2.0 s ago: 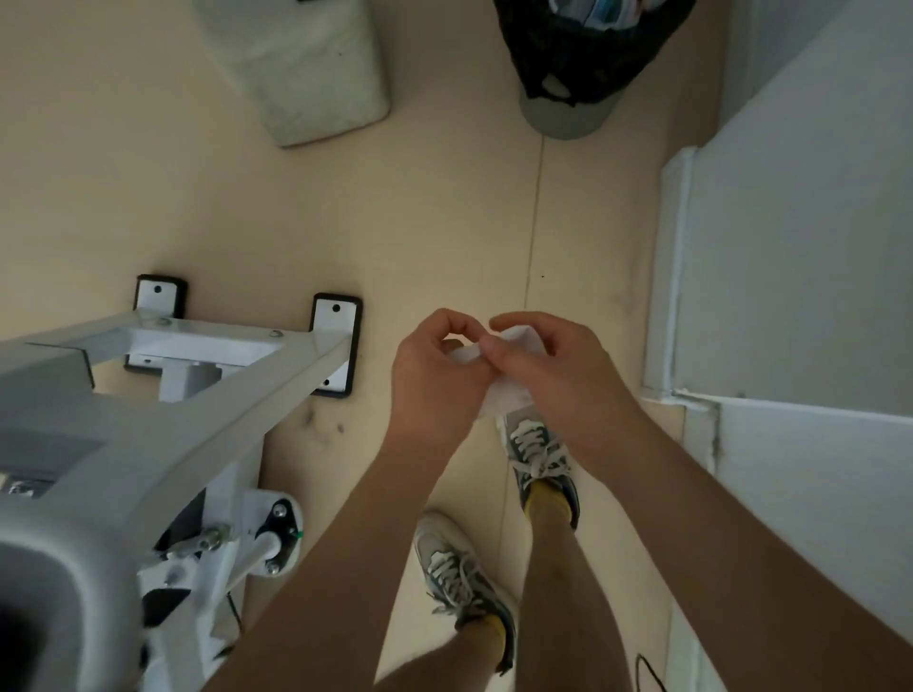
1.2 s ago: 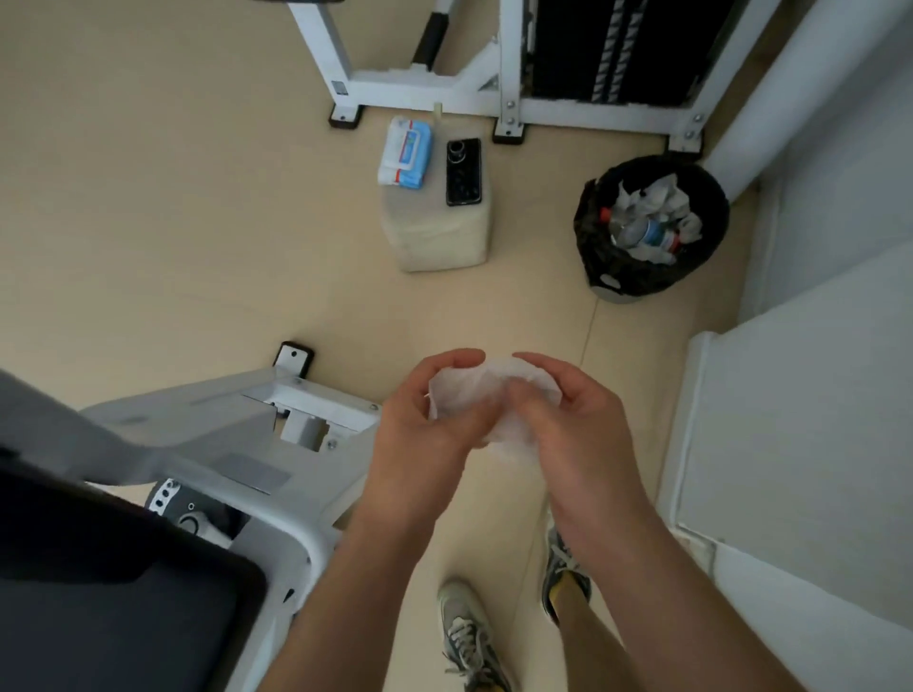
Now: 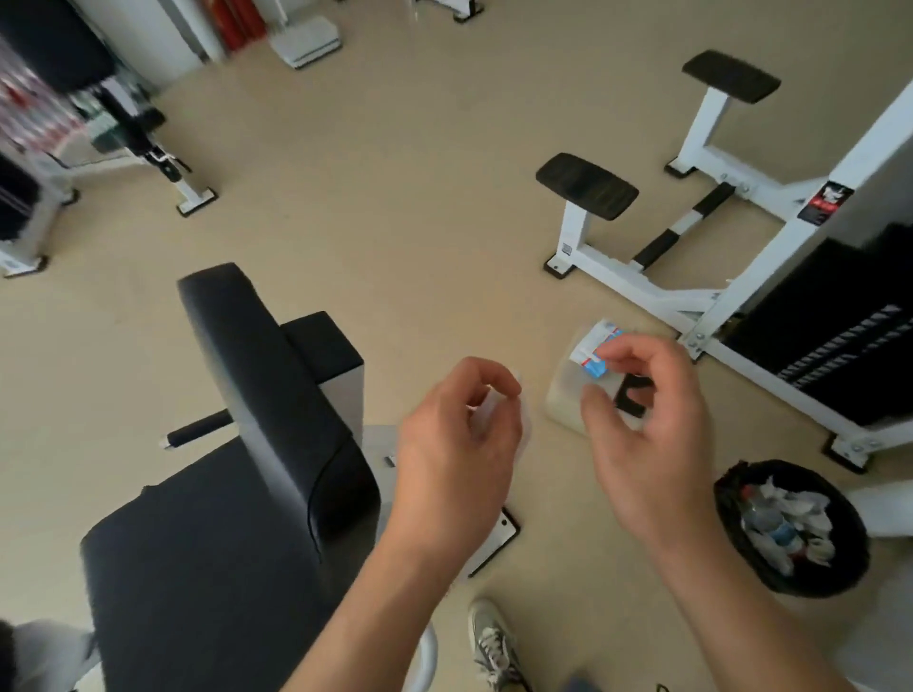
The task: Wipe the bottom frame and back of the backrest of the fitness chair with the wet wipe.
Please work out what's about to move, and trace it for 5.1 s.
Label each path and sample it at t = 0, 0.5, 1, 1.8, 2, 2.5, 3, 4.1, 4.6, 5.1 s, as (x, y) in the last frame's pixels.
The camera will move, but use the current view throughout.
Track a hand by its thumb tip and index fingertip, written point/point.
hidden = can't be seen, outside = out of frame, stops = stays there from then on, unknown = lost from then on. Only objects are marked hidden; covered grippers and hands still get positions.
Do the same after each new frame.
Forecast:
white wet wipe: (496, 417) (385, 286) (435, 398) (367, 310) (357, 325) (305, 391) (253, 406) (369, 473) (386, 481) (396, 498)
left hand: (515, 403)/(527, 398) (366, 307)/(376, 278) (433, 441)/(439, 423) (388, 339)/(364, 331) (379, 359)/(365, 335) (329, 414)/(314, 423) (276, 395)/(252, 407) (385, 470)/(369, 481) (380, 468)/(380, 489) (379, 476)/(383, 495)
right hand: (585, 394)/(594, 359) (379, 305)/(359, 296) (431, 365)/(420, 380) (326, 283)/(331, 304) (325, 306)/(325, 311) (275, 373)/(278, 372) (252, 398)/(242, 401) (377, 447)/(362, 459) (385, 450)/(376, 480) (377, 451)/(374, 470)

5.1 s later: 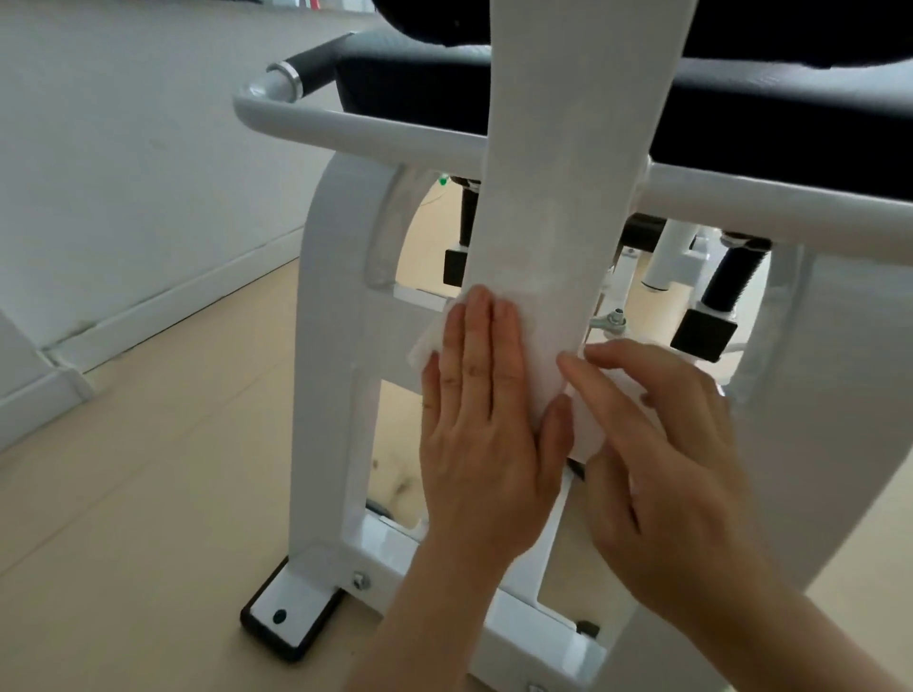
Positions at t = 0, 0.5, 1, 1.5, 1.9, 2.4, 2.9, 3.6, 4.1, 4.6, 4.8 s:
white wet wipe: (464, 335) (431, 329) (403, 312) (379, 335) (356, 351) (353, 382) (313, 473) (311, 574) (315, 574) (515, 577) (397, 522)
left hand: (556, 388)/(497, 309) (468, 368)/(465, 303) (417, 303)/(417, 289) (376, 330)/(366, 276) (369, 337)/(347, 277) (324, 342)/(288, 314) (310, 461)/(275, 444) (306, 547)/(272, 523) (306, 562)/(304, 550) (506, 643)/(519, 613) (422, 580)/(420, 539)
right hand: (617, 403)/(575, 347) (463, 409)/(459, 335) (446, 422)/(473, 393) (436, 403)/(455, 418) (432, 401)/(445, 417) (417, 452)/(422, 442) (329, 450)/(321, 400) (416, 614)/(393, 586) (423, 656)/(410, 667) outside outside

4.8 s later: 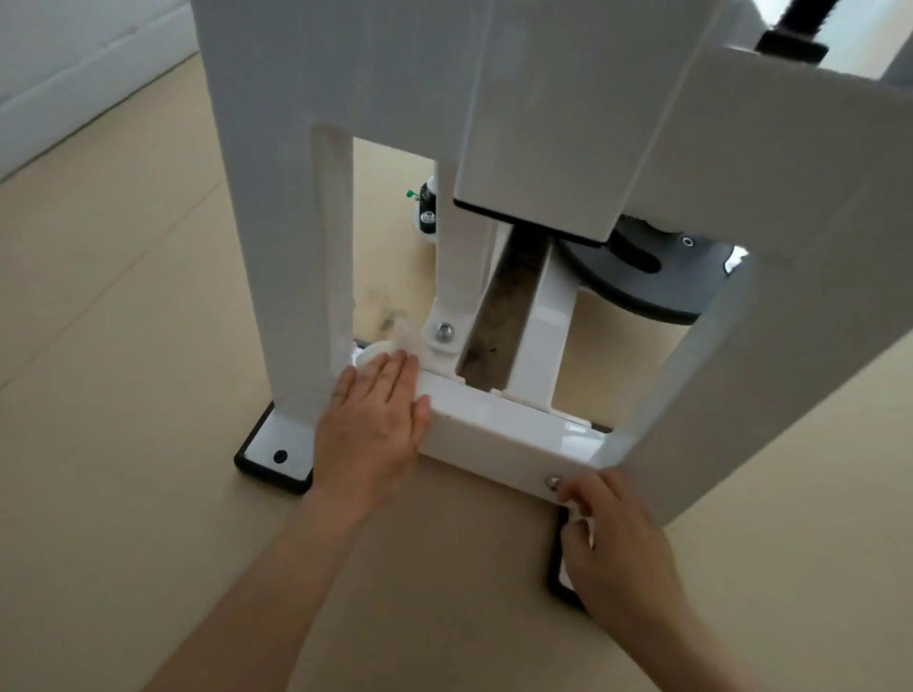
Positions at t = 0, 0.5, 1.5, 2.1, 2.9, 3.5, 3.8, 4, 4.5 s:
white wet wipe: (395, 351) (563, 399) (594, 426) (671, 499) (753, 397) outside outside outside outside
left hand: (434, 404)/(422, 368) (548, 456)/(553, 421) (579, 485)/(604, 464) (613, 491)/(632, 493) (704, 408)/(725, 399) (885, 157)/(902, 129) outside outside (862, 274)/outside
right hand: (575, 519)/(556, 502) (637, 544)/(624, 522) (643, 513)/(642, 493) (704, 476)/(718, 472) (779, 393)/(775, 394) outside outside outside outside

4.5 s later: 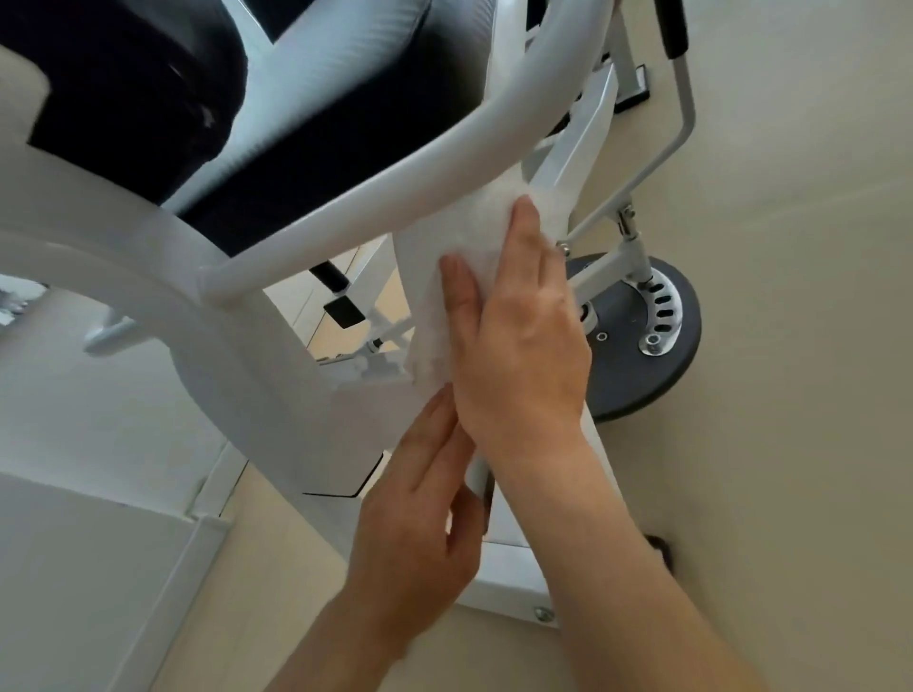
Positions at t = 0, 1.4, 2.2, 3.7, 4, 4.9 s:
white wet wipe: (485, 235) outside (528, 629) (447, 479) (432, 481) (404, 536)
left hand: (465, 468)/(483, 404) outside (543, 623)/(514, 610) (433, 488)/(432, 486) (419, 477)/(421, 476) (390, 559)/(404, 540)
right hand: (449, 243)/(525, 185) outside (547, 641)/(526, 615) (472, 594)/(456, 558) (474, 596)/(457, 561) (432, 594)/(416, 540)

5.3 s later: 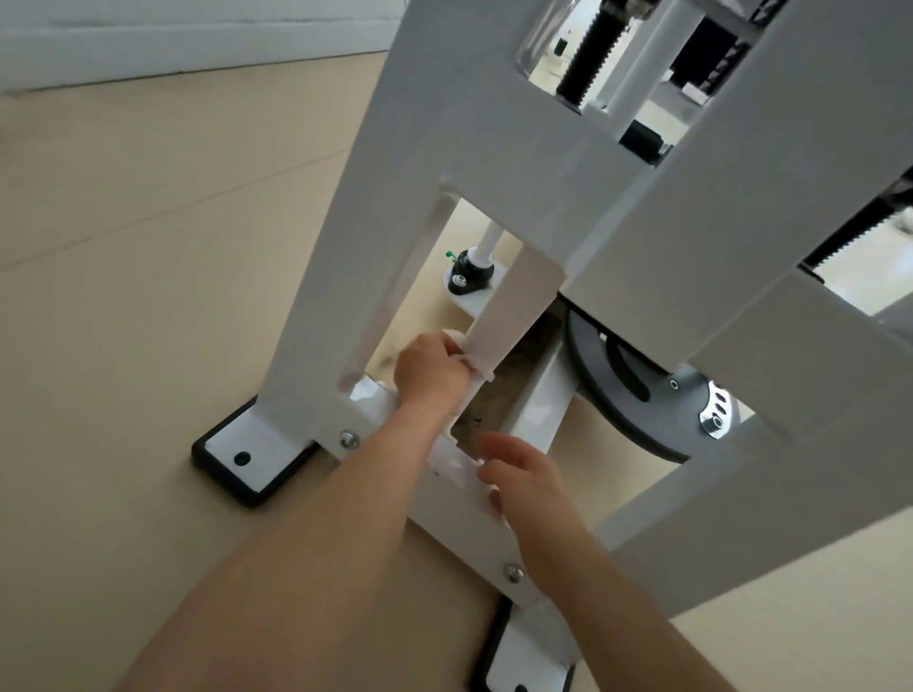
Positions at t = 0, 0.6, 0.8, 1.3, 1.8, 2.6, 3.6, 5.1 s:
white wet wipe: (468, 357) (518, 278) (488, 365) (464, 101) (459, 87) (574, 191) outside (790, 298)
left hand: (468, 359)/(467, 358) (544, 297)/(530, 300) (492, 361)/(490, 347) (445, 165)/(466, 118) (442, 234)/(477, 133) (553, 231)/(600, 149) (895, 359)/outside (755, 328)/(811, 253)
right hand: (477, 472)/(468, 436) (509, 404)/(493, 376) (510, 444)/(491, 418) (524, 358)/(487, 269) (645, 325)/(689, 193) (631, 312)/(671, 191) (778, 414)/(766, 328) (784, 411)/(783, 344)

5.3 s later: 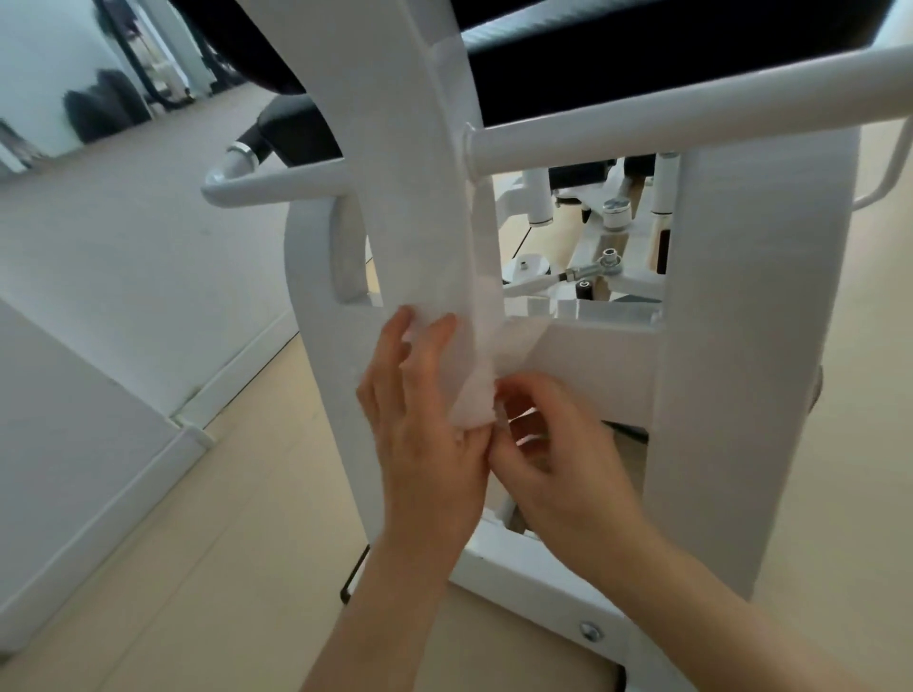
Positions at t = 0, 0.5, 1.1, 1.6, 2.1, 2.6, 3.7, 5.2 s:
white wet wipe: (488, 364) (480, 333) (467, 311) (462, 247) (412, 167) (410, 219) (369, 145) (398, 180)
left hand: (486, 382)/(451, 323) (471, 378)/(477, 352) (504, 308)/(449, 296) (496, 242)/(444, 226) (380, 189)/(411, 173) (399, 281)/(377, 274) (259, 294)/(223, 231) (335, 283)/(297, 160)
right hand: (485, 423)/(476, 399) (475, 374)/(485, 379) (518, 439)/(514, 334) (508, 388)/(474, 330) (400, 296)/(392, 204) (491, 285)/(460, 194) (322, 225)/(281, 144) (454, 300)/(358, 259)

